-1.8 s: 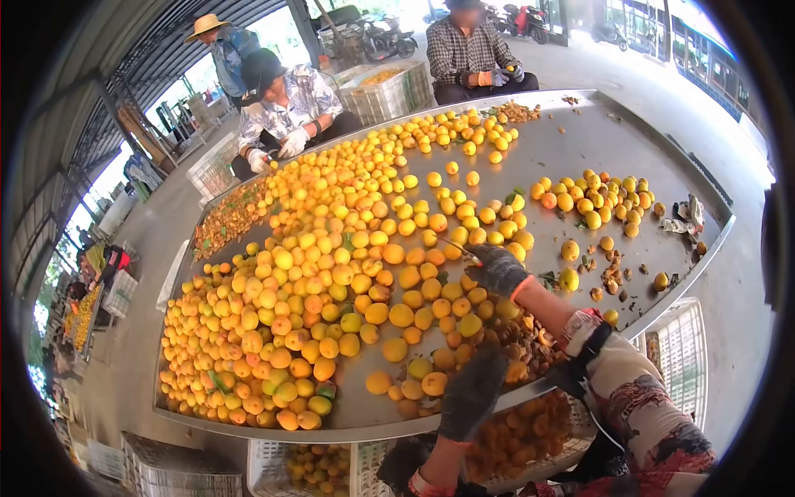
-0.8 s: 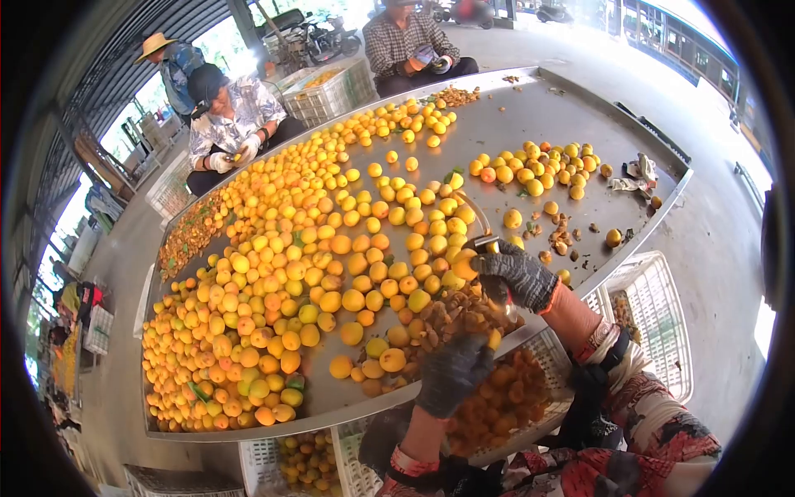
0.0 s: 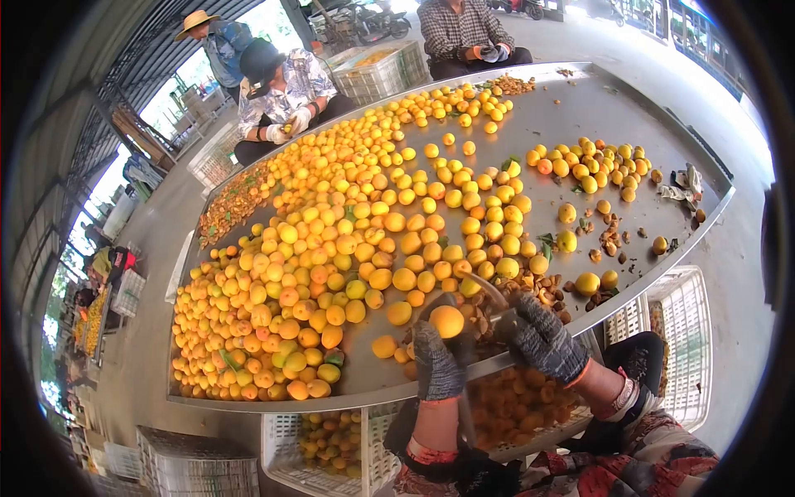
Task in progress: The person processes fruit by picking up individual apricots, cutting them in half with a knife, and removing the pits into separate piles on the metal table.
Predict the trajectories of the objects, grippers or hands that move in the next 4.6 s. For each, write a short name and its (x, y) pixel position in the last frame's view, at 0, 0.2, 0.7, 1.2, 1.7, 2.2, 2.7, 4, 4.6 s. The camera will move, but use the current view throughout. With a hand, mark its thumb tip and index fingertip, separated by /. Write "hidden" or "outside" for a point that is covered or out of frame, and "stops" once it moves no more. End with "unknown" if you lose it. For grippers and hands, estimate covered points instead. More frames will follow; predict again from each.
curved knife with red handle: (502, 312) (489, 338) (492, 330) (489, 343) (485, 322) (482, 320) (477, 320) (530, 289) (529, 307)
yellow-orange apricot: (447, 322) (448, 324) (462, 324) (457, 322) (463, 318) (459, 316) (460, 316) (465, 331) (494, 326)
left hand: (415, 319)/(440, 298) (408, 325)/(449, 308) (433, 313)/(462, 303) (456, 328)/(445, 306) (464, 322)/(459, 304) (458, 317)/(457, 305) (462, 318)/(465, 315) (455, 329)/(465, 318) (507, 340)/(490, 309)
right hand: (509, 331)/(502, 310) (498, 359)/(491, 327) (500, 349)/(493, 326) (497, 364)/(493, 343) (494, 350)/(485, 324) (497, 348)/(481, 325) (487, 363)/(478, 331) (531, 305)/(509, 292) (525, 323)/(506, 310)

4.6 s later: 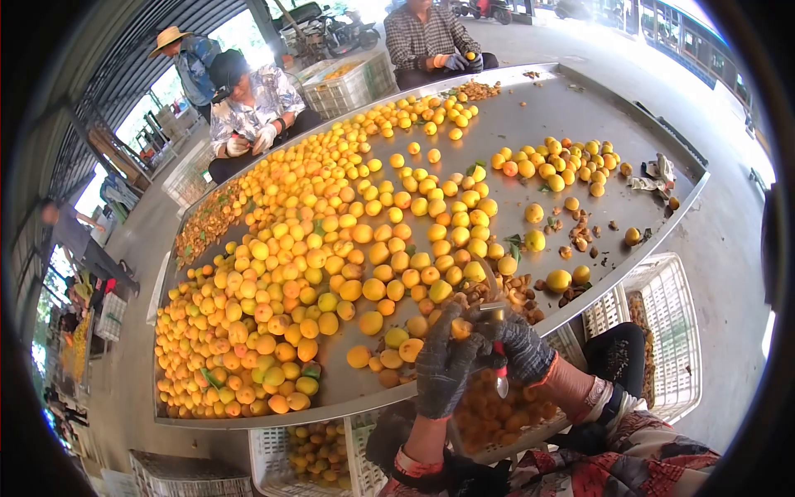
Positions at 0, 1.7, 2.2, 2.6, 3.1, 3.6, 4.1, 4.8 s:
curved knife with red handle: (494, 308) (485, 246) (501, 226) (461, 318) (439, 241) (375, 226) (383, 329) (410, 337)
yellow-orange apricot: (461, 329) (456, 327) (444, 317) (440, 319) (482, 380) hidden hidden hidden
orange apricot: (379, 253) (379, 253) (379, 253) (379, 253) (379, 253) (361, 232) (372, 337) (389, 335)
left hand: (475, 342)/(456, 313) (448, 300)/(447, 299) (414, 300)/(435, 300) (445, 309)/(443, 307) (487, 361)/(487, 346) (415, 336)/(423, 324) (350, 340)/(373, 327) (372, 351)/(377, 319)
right hand: (490, 324)/(472, 313) (461, 262)/(453, 255) (483, 243)/(474, 234) (460, 337)/(454, 306) (433, 259)/(433, 250) (377, 241)/(378, 224) (391, 347)/(368, 315) (426, 360)/(416, 333)

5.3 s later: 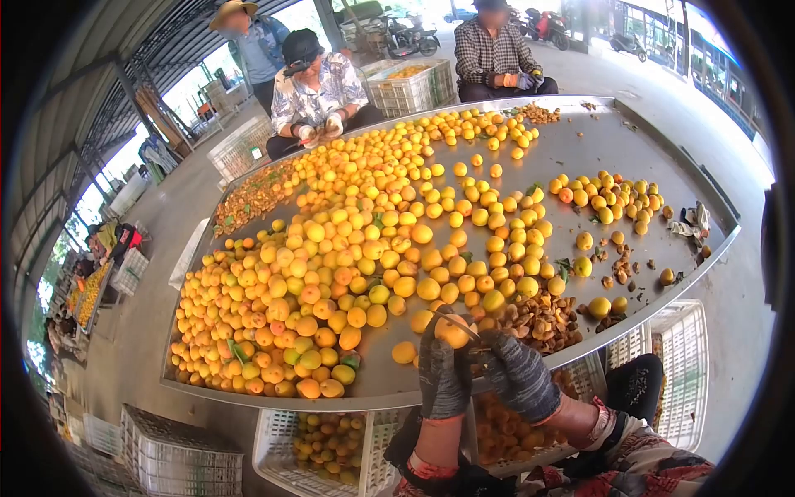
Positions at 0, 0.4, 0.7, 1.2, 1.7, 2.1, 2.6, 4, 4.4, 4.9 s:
curved knife with red handle: (478, 342) (483, 332) (474, 340) (479, 338) (481, 325) (481, 325) (495, 324) (486, 328) (487, 338) (472, 337)
orange apricot: (452, 331) (462, 337) (456, 330) (464, 329) (460, 325) (464, 324) (472, 328) (475, 327) (469, 334) (464, 332)
left hand: (443, 342)/(443, 315) (470, 346)/(459, 322) (451, 336)/(464, 318) (453, 334)/(457, 322) (454, 337)/(456, 326) (465, 335)/(465, 322) (479, 342)/(465, 323) (473, 334)/(473, 326) (472, 336)/(470, 328) (452, 334)/(459, 329)
right hand: (485, 366)/(482, 341) (501, 358)/(493, 333) (484, 367)/(479, 342) (489, 362)/(484, 333) (497, 354)/(486, 330) (497, 356)/(485, 329) (513, 352)/(498, 325) (498, 364)/(493, 331) (505, 366)/(491, 334) (484, 369)/(477, 343)

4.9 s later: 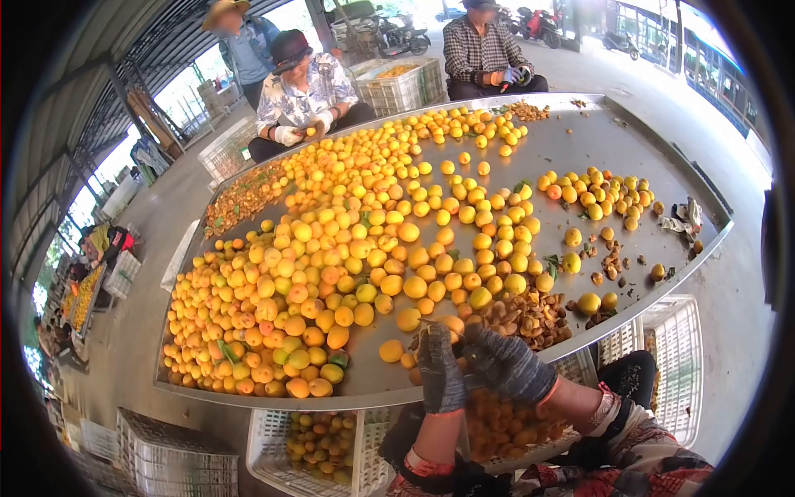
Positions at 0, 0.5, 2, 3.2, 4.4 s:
curved knife with red handle: (457, 334) (529, 330) (542, 284) (485, 315) (486, 333)
left hand: (438, 332)/(445, 327) (442, 335)/(452, 329) (457, 325)/(454, 313) (479, 334)/(464, 317) (466, 332)/(470, 324)
right hand: (469, 367)/(463, 341) (516, 352)/(512, 323) (531, 292)/(519, 280) (458, 330)/(457, 306) (484, 355)/(479, 326)

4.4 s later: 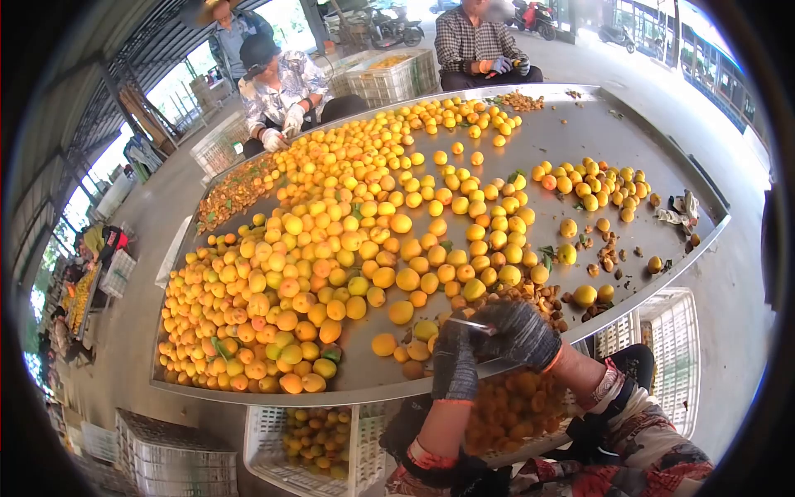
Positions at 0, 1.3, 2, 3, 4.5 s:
curved knife with red handle: (479, 327) (399, 238) (434, 328) (429, 341) (440, 338)
red-blushed apricot: hidden (381, 255) (389, 330) (397, 332) (418, 328)
left hand: (460, 325)/(464, 317) (392, 325)/(403, 312) (385, 345)/(383, 320) (383, 337)/(398, 322) (404, 333)/(415, 326)
right hand: (478, 349)/(473, 320) (394, 259)/(384, 241) (443, 354)/(432, 324) (430, 380)/(422, 342) (451, 363)/(442, 334)

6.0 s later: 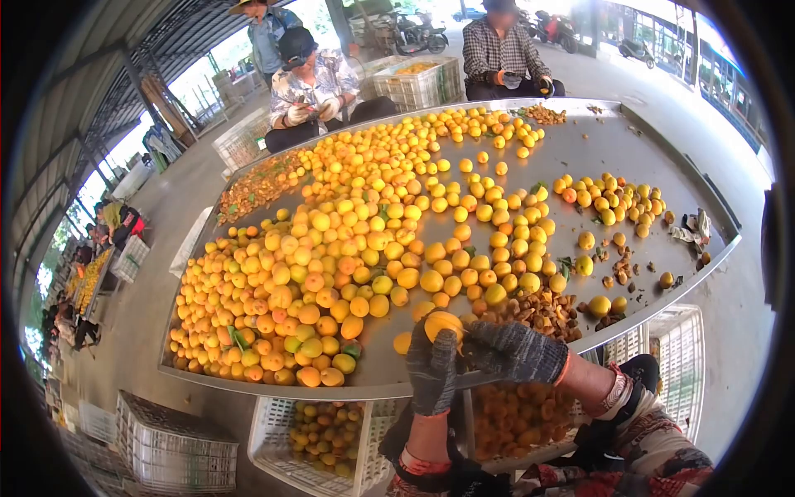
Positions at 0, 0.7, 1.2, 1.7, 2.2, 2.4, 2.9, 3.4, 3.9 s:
curved knife with red handle: (463, 333) (472, 328) (473, 330) (473, 332) (469, 339) (470, 339) (477, 329) (476, 332) (519, 299)
red-blushed apricot: (443, 328) (450, 325) (446, 329) (456, 325) (450, 328) (452, 328) (459, 323) (457, 325) (470, 328)
left hand: (444, 330)/(439, 318) (465, 330)/(452, 318) (458, 328)/(448, 315) (446, 326)/(442, 316) (440, 322)/(447, 317) (441, 323)/(445, 317) (449, 321)/(453, 319) (454, 325)/(454, 318) (459, 328)/(465, 324)
right hand: (477, 362)/(466, 329) (481, 357)/(473, 332) (476, 362)/(469, 341) (480, 362)/(472, 337) (475, 365)/(472, 333) (475, 362)/(473, 332) (483, 355)/(473, 341) (492, 362)/(473, 347) (511, 338)/(504, 306)

